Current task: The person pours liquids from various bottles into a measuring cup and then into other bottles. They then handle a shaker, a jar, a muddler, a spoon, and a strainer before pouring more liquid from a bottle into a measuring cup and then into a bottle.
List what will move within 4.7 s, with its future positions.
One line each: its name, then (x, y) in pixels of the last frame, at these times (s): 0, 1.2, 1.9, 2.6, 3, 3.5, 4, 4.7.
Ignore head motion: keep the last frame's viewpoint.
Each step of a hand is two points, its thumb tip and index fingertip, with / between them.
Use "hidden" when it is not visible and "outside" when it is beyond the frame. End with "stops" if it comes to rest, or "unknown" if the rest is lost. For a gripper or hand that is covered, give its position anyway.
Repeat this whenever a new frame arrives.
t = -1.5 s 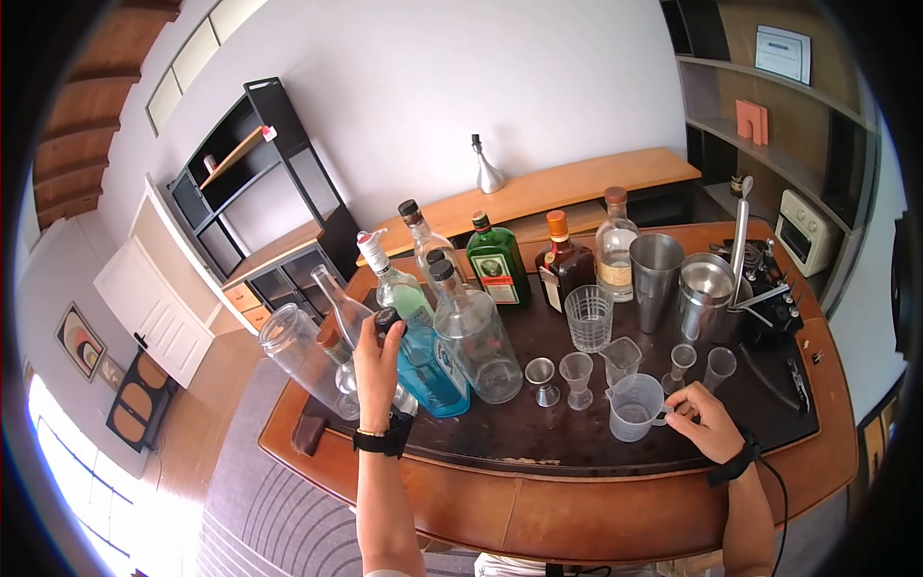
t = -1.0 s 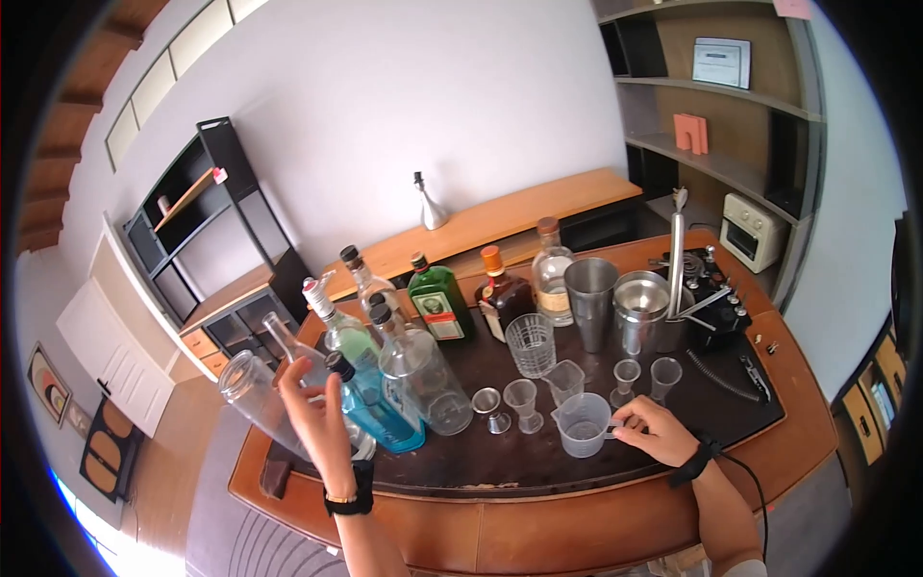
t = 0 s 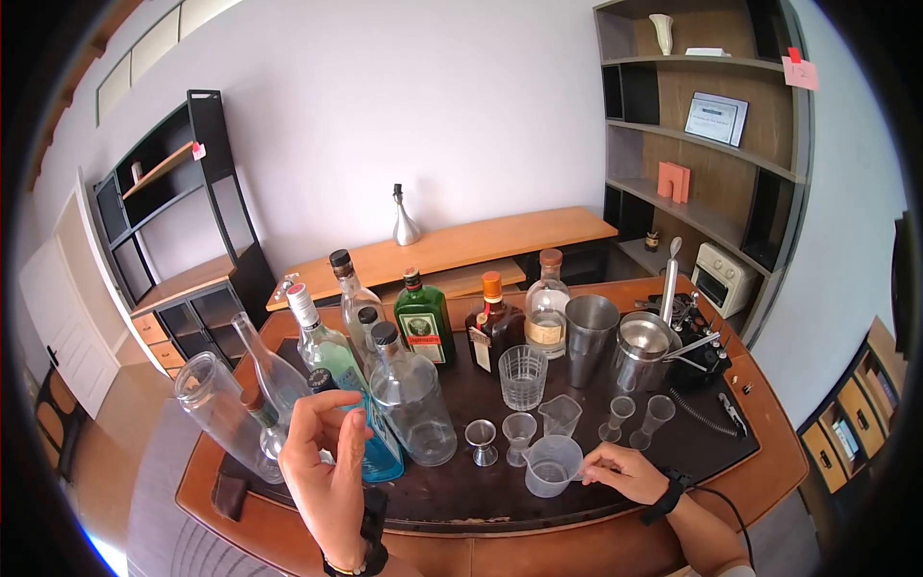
square brown liqueur bottle: (495, 335) (490, 340) (477, 347) (460, 354) (454, 363) (449, 322) (474, 354) (453, 379)
orange bottle cap: (492, 284) (498, 284) (481, 292) (456, 290) (453, 300) (460, 232) (468, 228) (403, 218)
left hand: (357, 410)/(351, 403) (351, 407)/(341, 396) (326, 398)/(329, 394) (333, 397)/(330, 393) (338, 398)/(332, 392) (373, 395)/(362, 382) (505, 424)/(400, 327) (465, 443)/(392, 336)
right hand: (590, 472)/(584, 469) (478, 301)/(499, 280) (467, 313)/(476, 297) (440, 313)/(448, 296) (434, 324)/(444, 297) (434, 263)/(446, 243) (432, 283)/(440, 236) (478, 414)/(476, 272)

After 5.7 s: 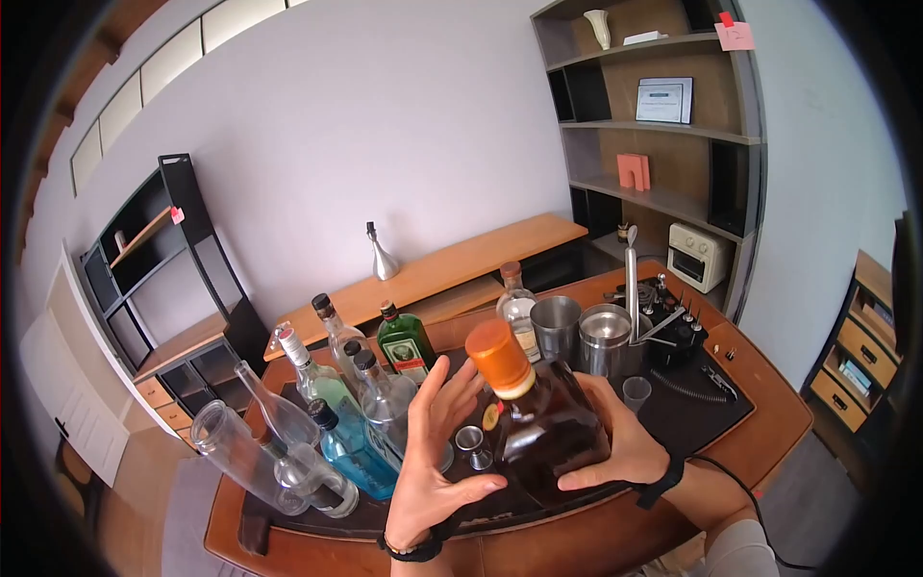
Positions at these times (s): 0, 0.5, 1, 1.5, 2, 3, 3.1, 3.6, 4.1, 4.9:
square brown liqueur bottle: (548, 436) (548, 481) (547, 475) (559, 472) (564, 472) (570, 472) (580, 468) (628, 447) (631, 446) (624, 439)
orange bottle cap: (496, 353) (473, 450) (475, 446) (494, 442) (494, 443) (453, 436) (445, 432) (420, 423) stops
left hand: (521, 489)/(442, 360) (470, 474)/(469, 411) (494, 466)/(456, 420) (491, 469)/(483, 409) (498, 471)/(494, 411) (477, 447)/(456, 414) (467, 443)/(447, 412) (448, 436)/(419, 399) stops
right hand: (556, 489)/(561, 377) (563, 531)/(553, 431) (560, 526)/(557, 426) (569, 522)/(575, 424) (572, 522)/(578, 425) (580, 521)/(589, 426) (588, 517)/(599, 422) (635, 491)/(645, 409) (646, 483)/(643, 409) (646, 474)/(631, 404)

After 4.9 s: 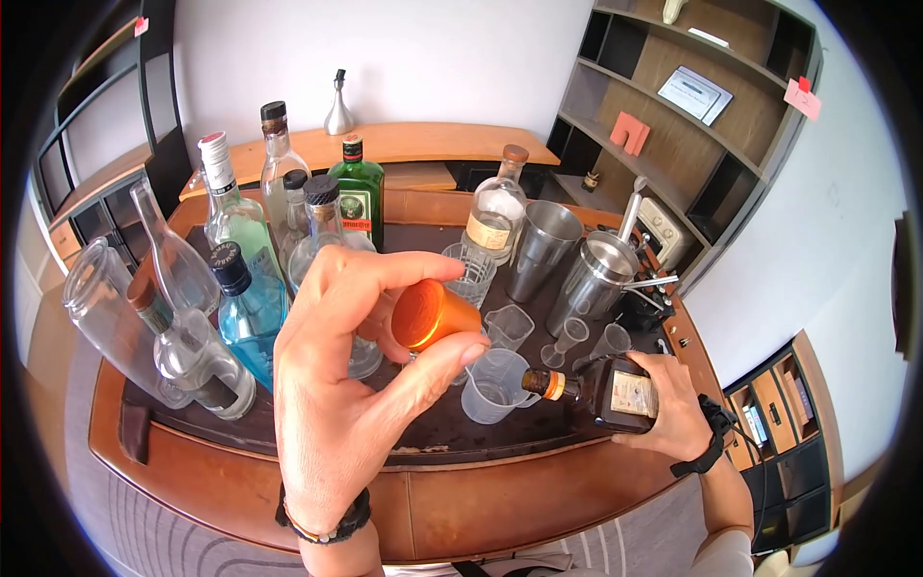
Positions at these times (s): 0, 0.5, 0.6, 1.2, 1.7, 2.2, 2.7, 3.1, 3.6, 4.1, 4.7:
orange bottle cap: (434, 317) (433, 315) (429, 315) (407, 311) (398, 309) (398, 308) (406, 307) (408, 308) (404, 310) (401, 309) (389, 307)
left hand: (469, 349)/(439, 275) (453, 347)/(433, 274) (451, 346)/(431, 271) (432, 342)/(401, 266) (424, 338)/(392, 264) (423, 339)/(389, 265) (430, 338)/(397, 264) (432, 337)/(402, 266) (431, 343)/(398, 268) (433, 348)/(397, 270) (428, 341)/(385, 266)

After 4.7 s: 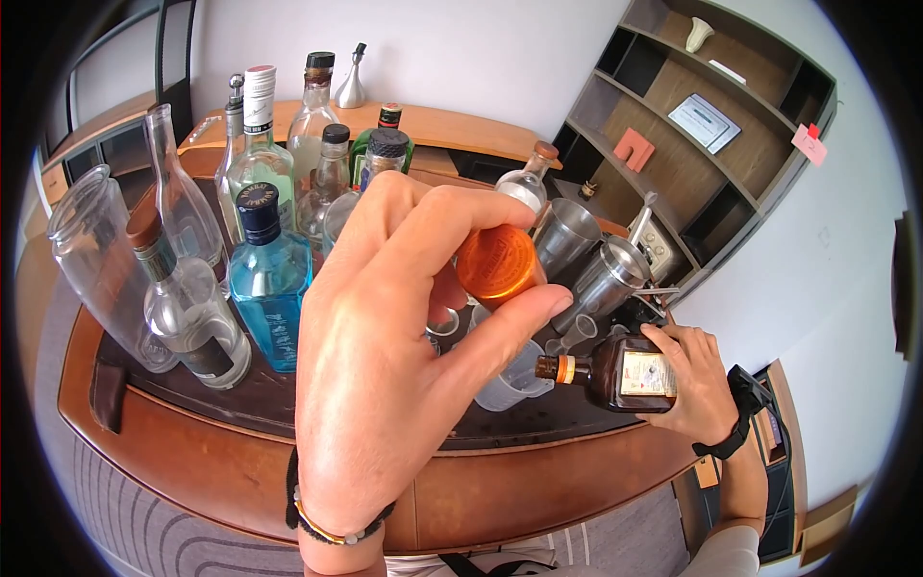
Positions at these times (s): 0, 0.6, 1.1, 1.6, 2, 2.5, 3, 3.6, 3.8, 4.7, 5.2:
square brown liqueur bottle: (627, 374) (625, 373) (625, 374) (624, 375) (624, 376) (623, 378) (625, 393) (627, 409) (623, 415) (612, 424) (635, 432)
orange bottle cap: (500, 265) (504, 268) (508, 271) (513, 274) (513, 274) (512, 273) (511, 275) (547, 292) (613, 323) (598, 332) (634, 389)

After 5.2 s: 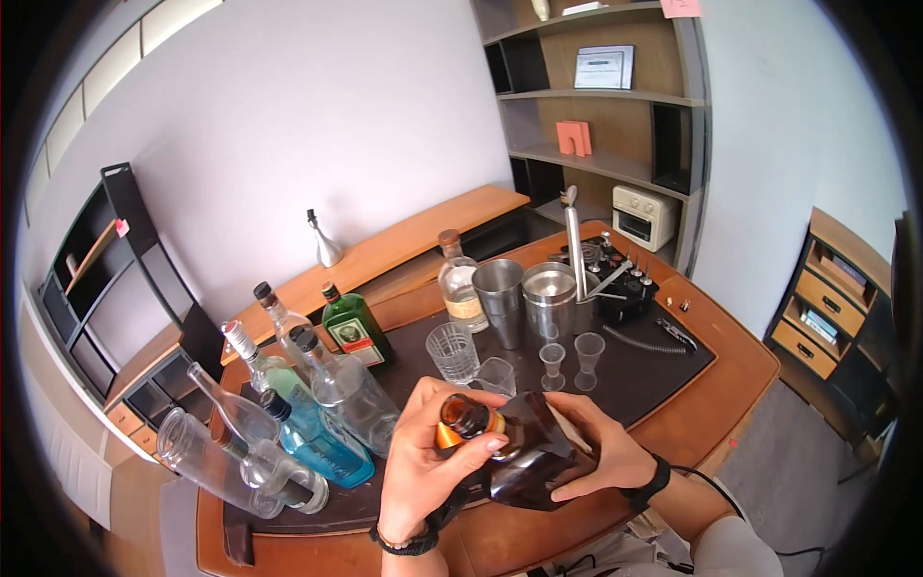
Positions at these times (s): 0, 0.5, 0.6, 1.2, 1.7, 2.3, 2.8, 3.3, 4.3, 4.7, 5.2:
square brown liqueur bottle: (532, 450) (475, 469) (456, 468) (452, 442) (460, 438) (460, 447) (464, 452) (455, 451) (430, 435) stops
orange bottle cap: (448, 433) (383, 468) (366, 469) (398, 431) (401, 424) (397, 427) (403, 426) (406, 427) stops
translucent plastic measuring cup with handle: (491, 430) (491, 430) (491, 430) (495, 420) (511, 406) (521, 403) (522, 401) (520, 393) (427, 356) (411, 358) (399, 358)
left hand: (510, 444)/(492, 402) (458, 464)/(418, 433) (439, 457)/(399, 433) (439, 421)/(416, 409) (438, 415)/(423, 407) (428, 417)/(418, 404) (433, 415)/(424, 405) (442, 417)/(426, 399) (442, 422)/(415, 402) stops
right hand: (553, 504)/(545, 396) (539, 476)/(521, 383) (544, 433)/(533, 373) (527, 419)/(530, 413) (543, 404)/(545, 405) (551, 399)/(553, 395) (554, 393)/(557, 393) (557, 382)/(557, 385) (466, 335)/(472, 324) (449, 338)/(452, 325) (434, 336)/(441, 325)

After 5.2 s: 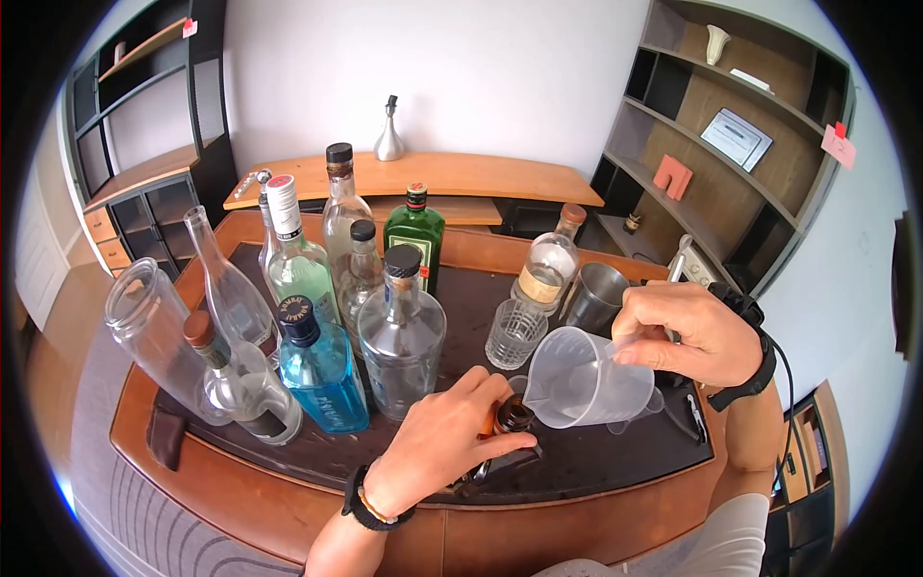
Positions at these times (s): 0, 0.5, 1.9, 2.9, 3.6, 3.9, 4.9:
square brown liqueur bottle: (505, 456) (502, 459) hidden (500, 462) (502, 462) (500, 463) (540, 476)
orange bottle cap: (487, 423) (488, 424) hidden (488, 422) (489, 425) (487, 425) (487, 397)
translucent plastic measuring cup with handle: (587, 378) (590, 380) (589, 383) (587, 387) (580, 388) (580, 389) (604, 427)
right hand: (622, 362)/(628, 349) (615, 364)/(626, 346) (606, 372)/(624, 353) (598, 377)/(627, 350) (580, 378)/(607, 350) (576, 376)/(604, 347) (634, 440)/(628, 439)

